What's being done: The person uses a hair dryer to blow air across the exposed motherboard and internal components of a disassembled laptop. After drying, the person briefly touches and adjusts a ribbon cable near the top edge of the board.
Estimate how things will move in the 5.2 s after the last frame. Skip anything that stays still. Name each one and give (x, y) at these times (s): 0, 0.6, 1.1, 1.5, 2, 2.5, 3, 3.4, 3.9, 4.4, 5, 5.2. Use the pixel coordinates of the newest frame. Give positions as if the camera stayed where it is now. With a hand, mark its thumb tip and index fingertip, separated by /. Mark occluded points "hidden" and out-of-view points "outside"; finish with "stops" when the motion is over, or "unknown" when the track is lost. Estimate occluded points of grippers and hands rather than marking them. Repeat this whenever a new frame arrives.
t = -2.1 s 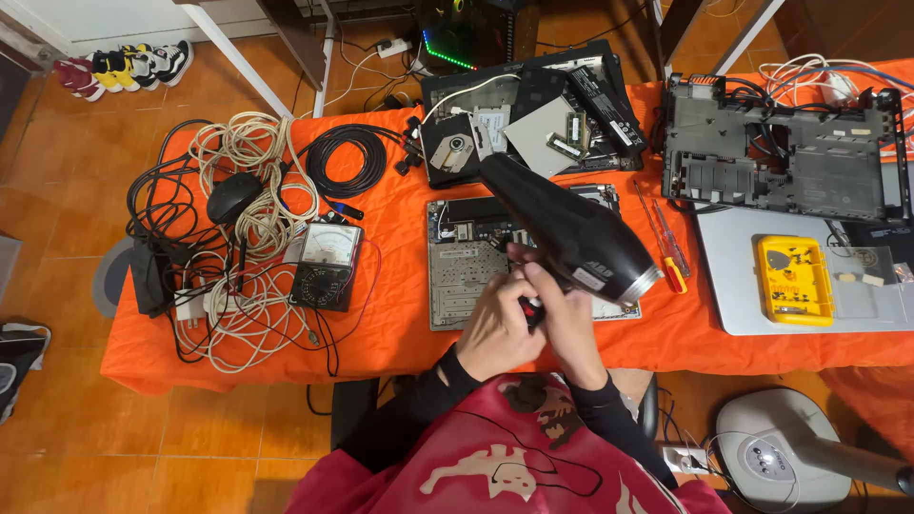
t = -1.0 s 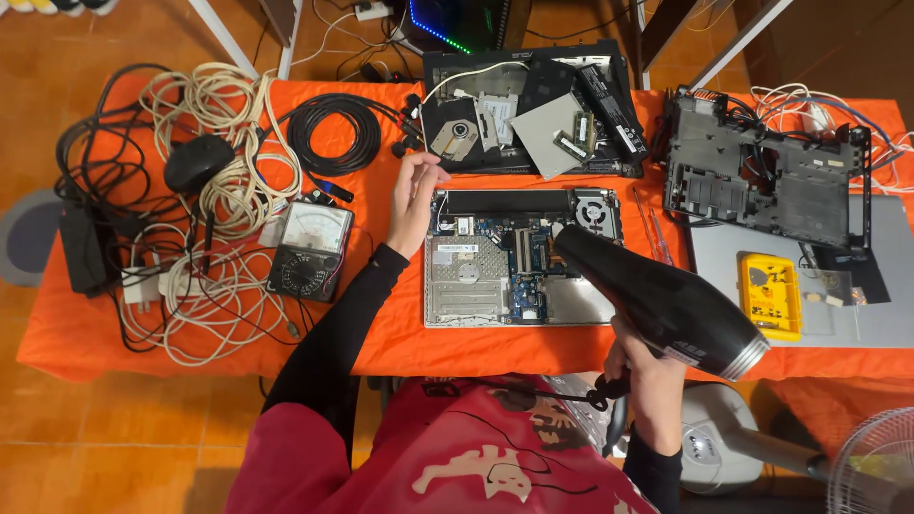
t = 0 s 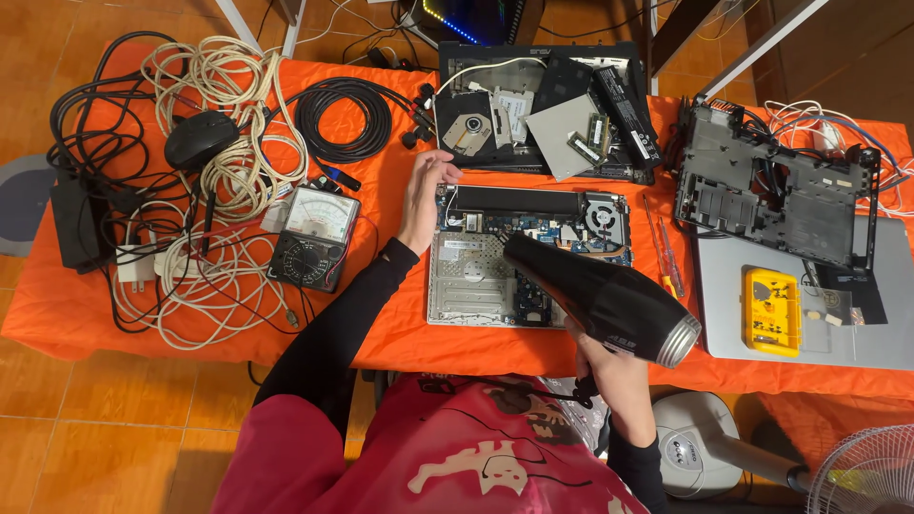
black hair dryer: (601, 297) (589, 295) (594, 294) (591, 292) (596, 295) (597, 295) (598, 295) (595, 292) stops
right hand: (573, 327)/(574, 331) (559, 327)/(556, 319) (567, 328)/(567, 314) (563, 330)/(564, 313) (565, 328)/(564, 314) (564, 326)/(564, 316) (565, 326)/(566, 315) (565, 324)/(564, 314) (555, 319)/(556, 309) (556, 317)/(560, 314) stops

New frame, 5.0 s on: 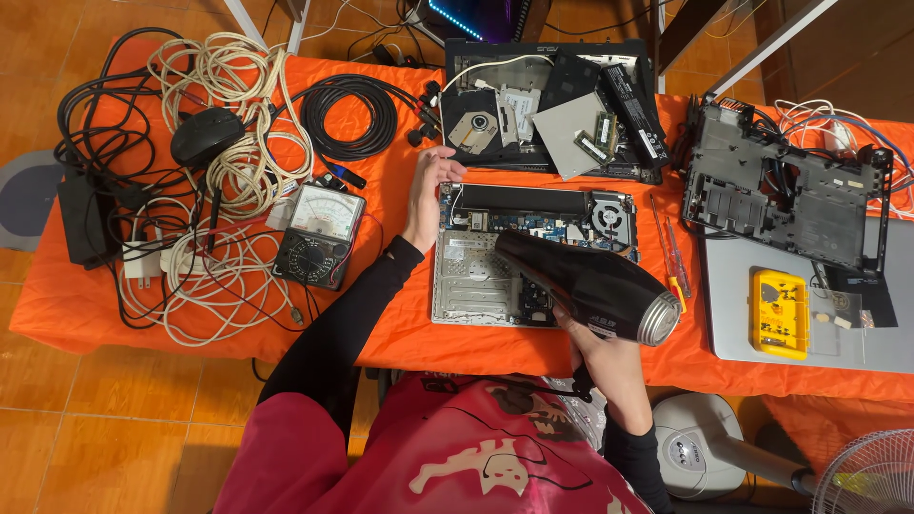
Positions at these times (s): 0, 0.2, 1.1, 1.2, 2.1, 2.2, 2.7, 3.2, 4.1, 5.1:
black hair dryer: (591, 286) (592, 286) (589, 282) (589, 280) (577, 197) (572, 189) (605, 154) (578, 179) (563, 199) (588, 191)
left hand: (432, 159)/(452, 156) (432, 158)/(452, 156) (432, 158)/(454, 157) (432, 159)/(454, 156) (417, 149)/(442, 147) (417, 148)/(441, 145) (426, 137)/(447, 139) (428, 138)/(450, 139) (428, 143)/(450, 145) (436, 149)/(457, 148)
right hand: (560, 316)/(562, 315) (559, 316)/(564, 312) (559, 313)/(564, 311) (560, 312)/(563, 308) (557, 248)/(568, 238) (557, 242)/(565, 234) (598, 208)/(588, 166) (594, 226)/(575, 184) (608, 236)/(602, 206) (579, 240)/(577, 218)

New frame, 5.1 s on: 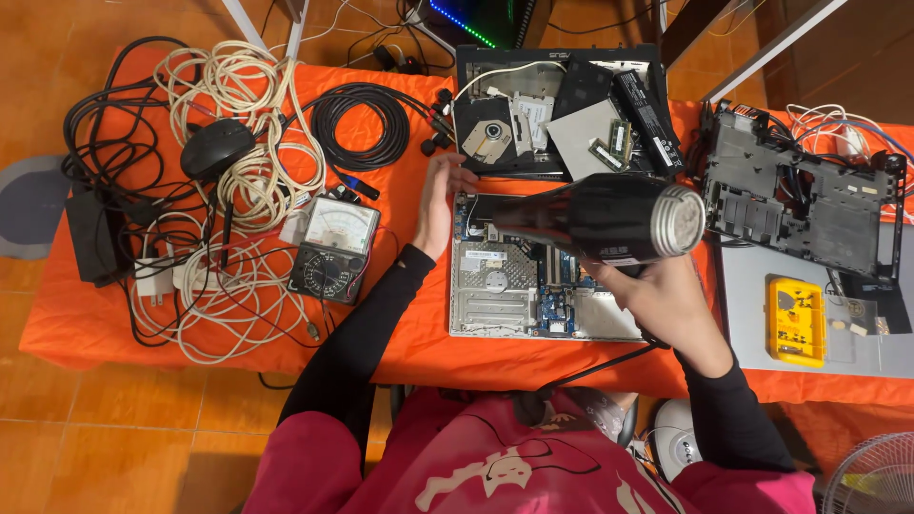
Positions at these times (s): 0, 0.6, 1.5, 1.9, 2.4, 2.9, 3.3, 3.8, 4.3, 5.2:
black hair dryer: (601, 217) (589, 214) (573, 214) (573, 212) (574, 212) (566, 213) (566, 211) (570, 203) (560, 204) (558, 218)
right hand: (591, 267)/(590, 243) (582, 261)/(587, 252) (571, 260)/(574, 250) (571, 258)/(570, 247) (572, 258)/(572, 247) (567, 258)/(568, 241) (564, 258)/(567, 239) (569, 247)/(570, 229) (555, 250)/(558, 231) (555, 263)/(557, 244)

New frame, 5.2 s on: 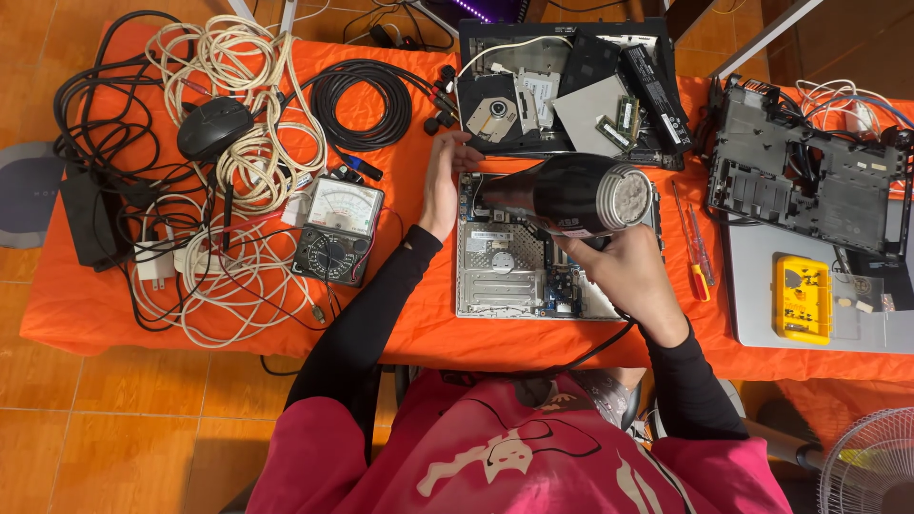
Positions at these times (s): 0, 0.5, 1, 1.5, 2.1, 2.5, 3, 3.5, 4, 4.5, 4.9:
black hair dryer: (566, 194) (570, 196) (573, 198) (574, 200) (582, 197) (596, 209) (671, 221) (702, 228) (757, 235) stops
right hand: (562, 240)/(564, 221) (564, 241)/(566, 226) (567, 245)/(566, 234) (567, 246)/(567, 231) (573, 240)/(578, 223) (587, 257)/(589, 248) (649, 267)/(653, 256) (673, 269)/(680, 259) (721, 269)/(727, 292) (722, 273)/(725, 297) (718, 271)/(722, 281)

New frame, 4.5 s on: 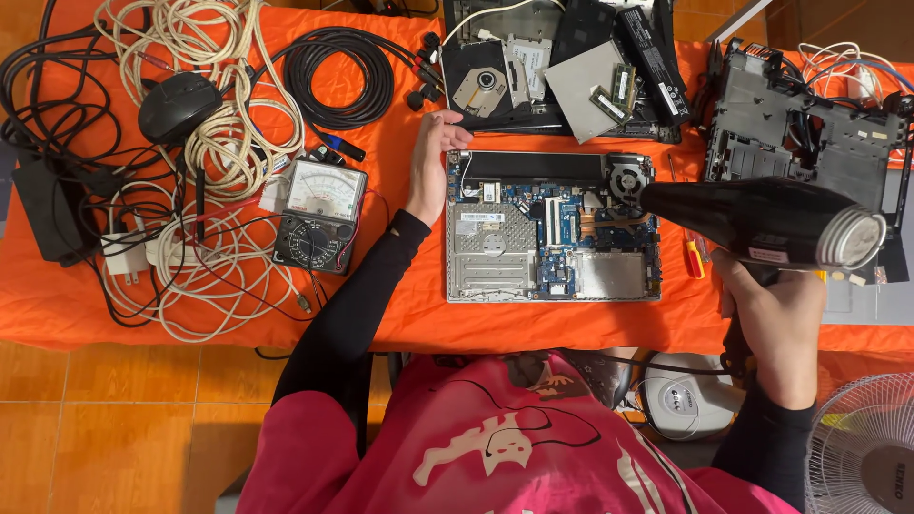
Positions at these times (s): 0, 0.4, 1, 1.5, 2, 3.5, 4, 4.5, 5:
black hair dryer: (764, 220) (761, 219) (760, 218) (755, 218) (770, 211) (743, 257) (764, 285) (768, 309) (758, 315)
right hand: (722, 256)/(725, 281) (719, 254)/(723, 264) (719, 253)/(725, 272) (715, 253)/(718, 263) (726, 247)/(731, 247) (708, 293)/(715, 316) (727, 324)/(739, 365) (734, 347)/(741, 374) (724, 355)/(739, 388)

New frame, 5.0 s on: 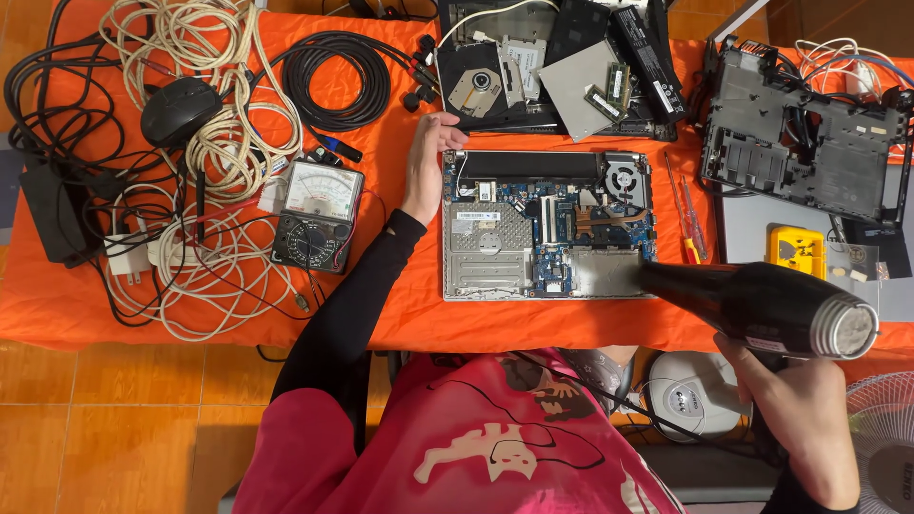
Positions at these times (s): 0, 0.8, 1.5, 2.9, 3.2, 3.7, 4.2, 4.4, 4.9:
black hair dryer: (761, 304) (723, 296) (687, 288) (607, 241) (583, 229) (560, 228) (561, 232) (563, 230) (559, 218)
right hand: (728, 345)/(743, 378) (691, 330)/(700, 306) (663, 324)/(669, 298) (603, 285)/(596, 248) (584, 280)/(580, 250) (563, 277)/(561, 248) (561, 277)/(562, 249) (562, 276)/(563, 244) (555, 262)/(554, 234)

